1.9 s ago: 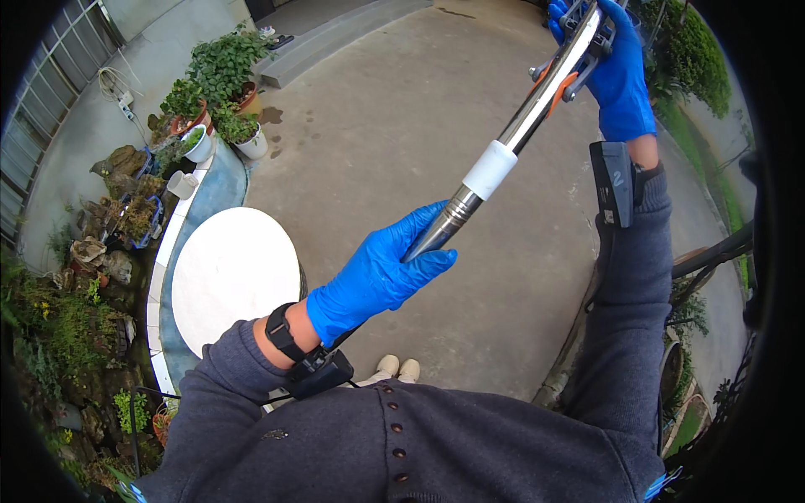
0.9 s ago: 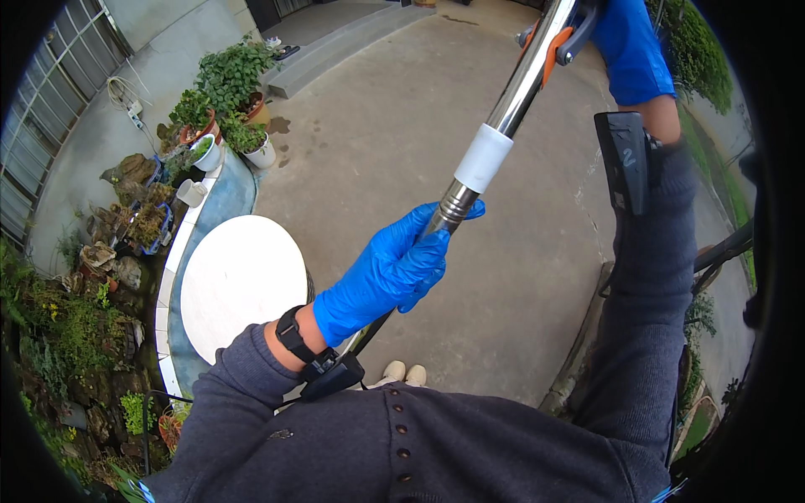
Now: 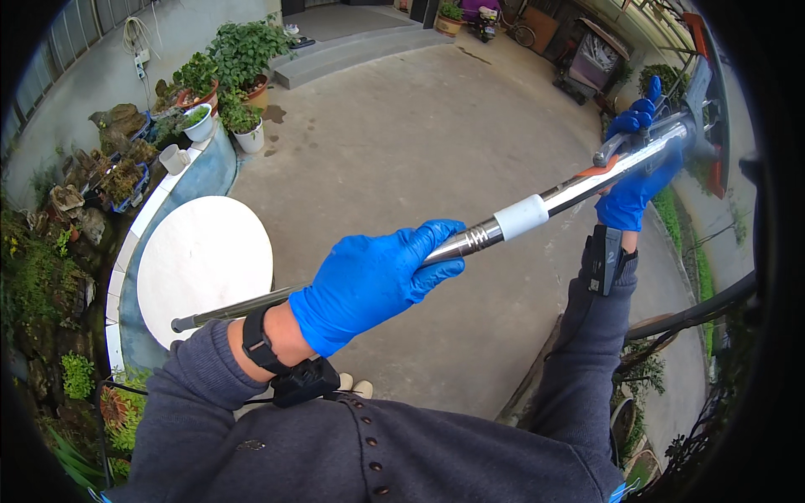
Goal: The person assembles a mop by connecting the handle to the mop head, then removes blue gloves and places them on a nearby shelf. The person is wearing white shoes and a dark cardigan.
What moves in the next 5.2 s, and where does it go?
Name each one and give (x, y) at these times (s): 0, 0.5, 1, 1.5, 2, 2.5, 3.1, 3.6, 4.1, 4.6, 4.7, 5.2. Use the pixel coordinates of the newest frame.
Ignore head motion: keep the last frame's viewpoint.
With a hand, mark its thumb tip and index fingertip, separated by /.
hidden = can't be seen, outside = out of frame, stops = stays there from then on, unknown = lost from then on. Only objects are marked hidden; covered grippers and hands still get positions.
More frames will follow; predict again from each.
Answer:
sponge mop with steel handle: (521, 216) (503, 211) (492, 205) (533, 242) (511, 268) (486, 283) (480, 293) (466, 299) (473, 284) (520, 215) (513, 221) (491, 235)
left hand: (456, 267)/(452, 230) (438, 257)/(437, 219) (429, 244)/(424, 202) (498, 297)/(494, 293) (490, 329)/(494, 329) (467, 338)/(467, 341) (456, 345)/(455, 351) (447, 352)/(447, 359) (459, 338)/(461, 343) (498, 295)/(500, 298) (490, 303)/(490, 307) (474, 301)/(469, 310)
right hand: (677, 151)/(649, 85) (694, 159)/(666, 76) (560, 180)/(528, 139) (562, 187)/(544, 163) (517, 221)/(502, 189) (499, 244)/(482, 215) (497, 260)/(475, 237) (469, 262)/(454, 244) (477, 239)/(464, 228) (527, 164)/(506, 138) (524, 176)/(502, 138) (502, 189)/(481, 175)

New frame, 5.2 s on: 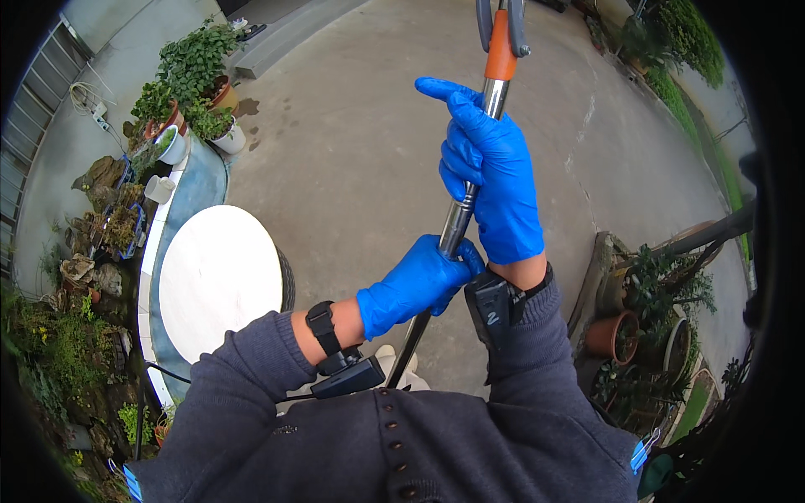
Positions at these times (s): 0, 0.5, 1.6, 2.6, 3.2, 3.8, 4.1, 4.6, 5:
sponge mop with steel handle: (473, 170) (477, 192) (497, 165) (519, 179) (563, 165) (513, 169) (536, 146) (495, 149) (505, 128)
left hand: (477, 263)/(473, 275) (473, 291)/(477, 292) (489, 277)/(486, 282) (497, 306)/(503, 305) (519, 313)/(524, 319) (503, 273)/(505, 276) (515, 287)/(519, 292) (490, 279)/(497, 281) (495, 267)/(503, 270)
right hand: (461, 98)/(430, 88) (496, 122)/(434, 97) (499, 46)/(448, 54) (525, 93)/(469, 92) (586, 89)/(491, 34) (506, 89)/(484, 72) (537, 58)/(480, 31) (475, 48)/(428, 32) (499, 49)/(450, 34)

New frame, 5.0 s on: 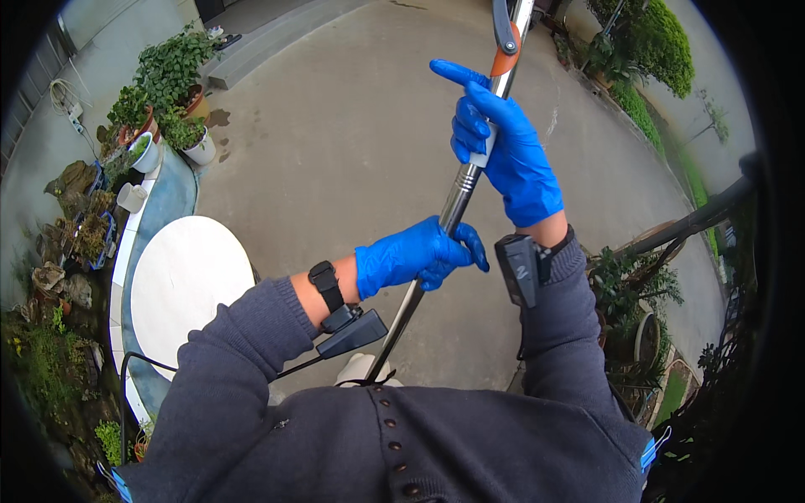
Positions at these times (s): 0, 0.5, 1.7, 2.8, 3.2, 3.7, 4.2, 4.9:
sponge mop with steel handle: (482, 145) (474, 168) (477, 149) (437, 152) (471, 150) (458, 155) (483, 166) (487, 140)
left hand: (472, 261)/(478, 263) (465, 280)/(472, 282) (459, 244)/(466, 219) outside outside outside/(550, 2) outside outside
right hand: (483, 83)/(441, 66) (475, 74)/(428, 53) (478, 85)/(451, 85) (429, 70)/(406, 61) (483, 45)/(402, 15) (460, 57)/(434, 54) (539, 34)/(496, 26) (503, 24)/(444, 16)

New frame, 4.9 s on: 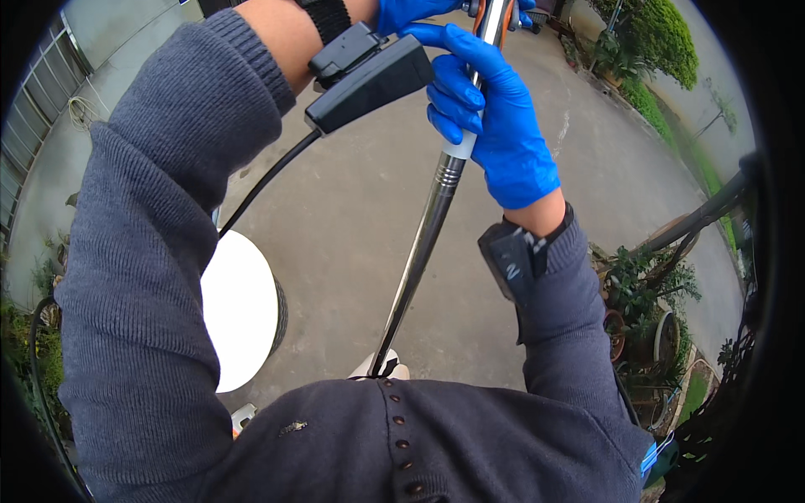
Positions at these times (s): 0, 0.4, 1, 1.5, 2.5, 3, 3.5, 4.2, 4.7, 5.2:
sponge mop with steel handle: (462, 138) (443, 157) (460, 150) (452, 154) (464, 137) (453, 147) (485, 146) (505, 151) (486, 159) (494, 152)
left hand: outside outside outside outside outside outside outside outside/(582, 1) outside/(569, 1) outside
right hand: (460, 37)/(413, 37) (448, 40)/(387, 43) (498, 47)/(389, 34) (445, 69)/(422, 74) (457, 57)/(428, 56) (445, 68)/(412, 61) (508, 46)/(421, 30) (515, 54)/(443, 36) (486, 58)/(454, 45) (555, 36)/(426, 20)

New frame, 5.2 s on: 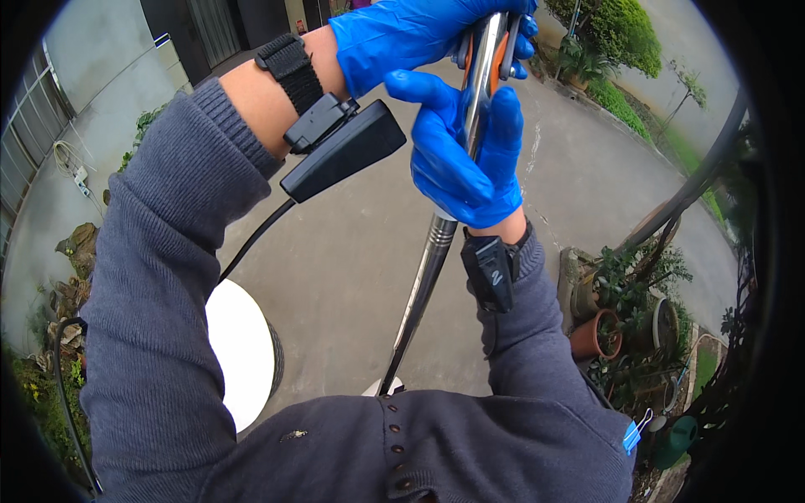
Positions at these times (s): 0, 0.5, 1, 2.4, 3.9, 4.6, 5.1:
sponge mop with steel handle: (452, 195) (429, 193) (436, 207) (459, 202) (451, 196) (458, 180) (376, 195)
left hand: outside/(528, 11) (490, 8)/(492, 23) outside/(517, 7) (531, 22)/(531, 41) (518, 4)/(528, 21) (516, 2)/(520, 18) outside
right hand: (497, 81)/(381, 85) (419, 101)/(390, 98) (449, 107)/(365, 91) (445, 123)/(437, 130) (458, 87)/(395, 85) (519, 93)/(423, 98) (496, 116)/(392, 130)

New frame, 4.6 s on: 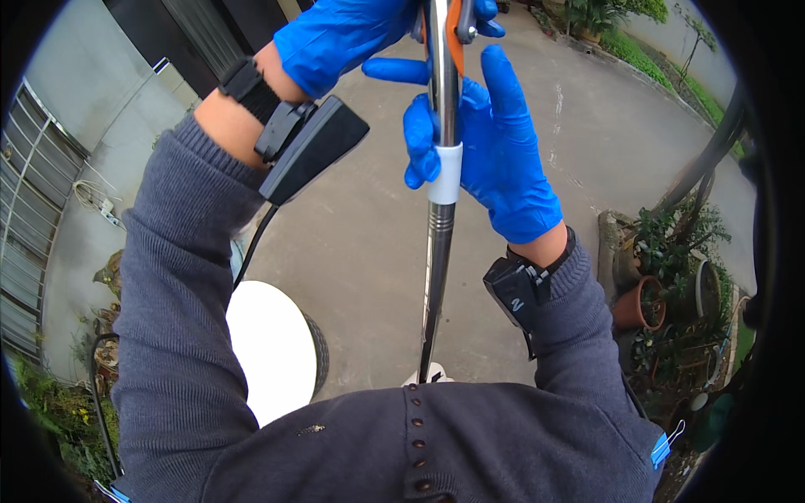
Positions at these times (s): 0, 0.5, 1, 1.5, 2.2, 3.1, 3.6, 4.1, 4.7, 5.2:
sponge mop with steel handle: (444, 174) (354, 204) (373, 230) (405, 239) (381, 334) (422, 240) (400, 182) (303, 158) (272, 268) (299, 263)
left hand: outside outside outside outside outside outside outside (180, 80)/(194, 79) (233, 276)/(241, 274) (279, 284)/(287, 286)
right hand: (499, 51)/(386, 83) (478, 86)/(360, 127) (427, 34)/(274, 159) (424, 19)/(246, 165) (304, 178)/(186, 197) (394, 106)/(361, 124) (411, 340)/(391, 316) (459, 256)/(458, 265) (361, 238)/(378, 233) (377, 196)/(377, 182)

